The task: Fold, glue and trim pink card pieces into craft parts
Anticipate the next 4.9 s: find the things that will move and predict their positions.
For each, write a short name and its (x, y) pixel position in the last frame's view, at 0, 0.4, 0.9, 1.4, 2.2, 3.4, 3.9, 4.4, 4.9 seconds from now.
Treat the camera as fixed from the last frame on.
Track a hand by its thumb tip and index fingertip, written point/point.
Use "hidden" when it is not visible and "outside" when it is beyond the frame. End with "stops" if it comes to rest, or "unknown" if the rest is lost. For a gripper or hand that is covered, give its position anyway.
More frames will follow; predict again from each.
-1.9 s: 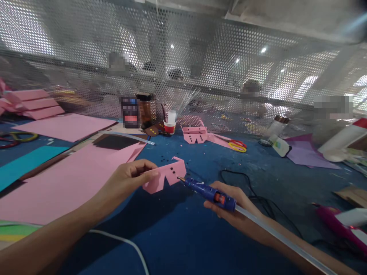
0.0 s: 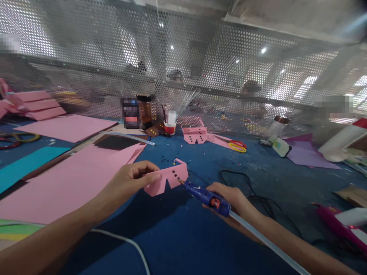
pink card glasses with black dots: (166, 177) (167, 177) (166, 177) (166, 177) (166, 177) (168, 173) (181, 186) (193, 196) (194, 195)
blue hot glue gun: (209, 198) (210, 196) (209, 196) (210, 196) (210, 197) (214, 186) (223, 174) (221, 178) (221, 177)
left hand: (162, 173)/(159, 179) (162, 173)/(159, 179) (162, 173)/(160, 179) (162, 173)/(159, 179) (162, 173)/(159, 179) (162, 173)/(166, 171) (170, 184)/(174, 178) (179, 191)/(184, 186) (177, 186)/(177, 188)
right hand: (211, 206)/(204, 198) (211, 204)/(205, 197) (210, 203)/(205, 198) (210, 202)/(206, 198) (211, 205)/(205, 199) (207, 195)/(209, 195) (212, 184)/(209, 179) (212, 186)/(209, 183) (213, 187)/(209, 182)

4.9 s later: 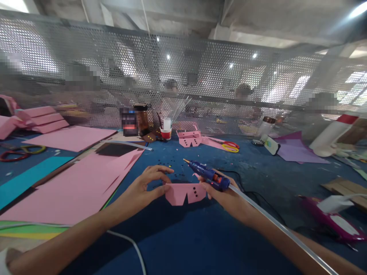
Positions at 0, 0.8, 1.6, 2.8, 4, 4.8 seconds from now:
pink card glasses with black dots: (186, 192) (177, 179) (174, 174) (174, 174) (179, 177) (180, 178)
blue hot glue gun: (210, 175) (211, 180) (205, 187) (209, 181) (195, 197) (194, 197)
left hand: (170, 186)/(171, 187) (164, 179)/(164, 184) (160, 176)/(162, 179) (160, 174)/(161, 179) (165, 179)/(165, 183) (167, 180)/(166, 184)
right hand: (203, 184)/(200, 180) (204, 186)/(207, 188) (203, 192)/(206, 196) (204, 188)/(209, 194) (197, 205)/(196, 204) (197, 204)/(197, 205)

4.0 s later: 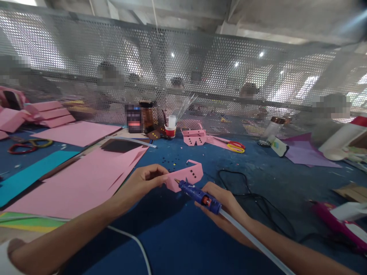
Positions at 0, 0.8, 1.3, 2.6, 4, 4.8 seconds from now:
pink card glasses with black dots: (185, 176) (186, 177) (186, 177) (185, 177) (184, 176) (164, 150)
blue hot glue gun: (200, 196) (199, 197) (199, 197) (199, 197) (201, 195) (209, 171)
left hand: (170, 177)/(170, 181) (172, 178)/(171, 182) (172, 178)/(171, 182) (172, 179)/(171, 183) (170, 177)/(170, 181) (150, 155)/(150, 158)
right hand: (202, 204)/(202, 203) (202, 204)/(202, 205) (202, 203)/(202, 203) (203, 205)/(203, 204) (200, 201)/(206, 204) (201, 181)/(201, 184)

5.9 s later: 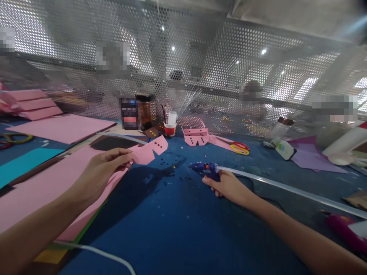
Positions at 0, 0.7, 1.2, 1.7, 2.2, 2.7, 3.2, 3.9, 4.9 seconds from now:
pink card glasses with black dots: (151, 150) (152, 151) (152, 151) (160, 158) (173, 172) stops
blue hot glue gun: (205, 169) (205, 168) (205, 168) (205, 183) (197, 196) (195, 197) stops
left hand: (134, 156)/(134, 157) (136, 157)/(136, 159) (138, 157)/(137, 159) (145, 163)/(144, 166) (156, 175)/(158, 178) (160, 177)/(161, 181) (160, 179)/(161, 183) (160, 178)/(160, 183) (159, 177)/(159, 180)
right hand: (203, 178)/(207, 182) (202, 177)/(205, 178) (203, 177)/(205, 180) (199, 194)/(201, 193) (191, 205)/(194, 202) (191, 205)/(192, 200) (194, 205)/(191, 200) (195, 207)/(191, 201) (197, 207)/(193, 202)

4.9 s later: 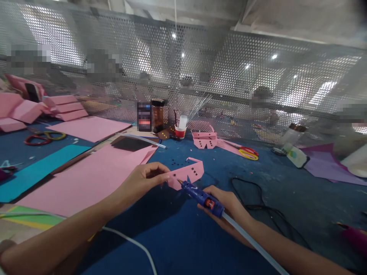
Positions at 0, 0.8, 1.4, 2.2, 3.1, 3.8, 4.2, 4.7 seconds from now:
pink card glasses with black dots: (186, 173) (186, 174) (186, 174) (186, 174) (186, 174) (186, 174) (184, 173) (176, 159)
blue hot glue gun: (204, 199) (203, 199) (203, 200) (203, 200) (203, 200) (203, 199) (206, 191) (213, 178)
left hand: (173, 174)/(171, 178) (173, 174)/(171, 179) (174, 175)/(171, 179) (173, 175)/(171, 179) (173, 176)/(171, 178) (172, 175)/(171, 178) (171, 174)/(171, 177) (163, 163)/(163, 167)
right hand: (206, 206)/(202, 201) (204, 206)/(201, 201) (204, 207)/(202, 203) (205, 206)/(203, 203) (205, 207)/(205, 205) (205, 206)/(205, 203) (201, 201)/(206, 202) (205, 188)/(207, 191)

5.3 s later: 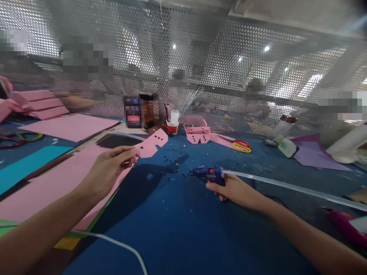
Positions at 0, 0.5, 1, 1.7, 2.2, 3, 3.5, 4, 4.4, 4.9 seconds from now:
pink card glasses with black dots: (153, 144) (153, 144) (155, 146) (174, 167) (178, 171) stops
blue hot glue gun: (209, 174) (208, 175) (208, 174) (206, 185) (202, 195) (201, 195) stops
left hand: (139, 151)/(139, 151) (140, 151)/(140, 153) (142, 152)/(141, 153) (159, 168)/(159, 171) (163, 172)/(162, 176) stops
right hand: (206, 184)/(212, 190) (206, 186)/(211, 190) (206, 185)/(210, 189) (200, 198)/(204, 198) (196, 201)/(199, 197) unknown

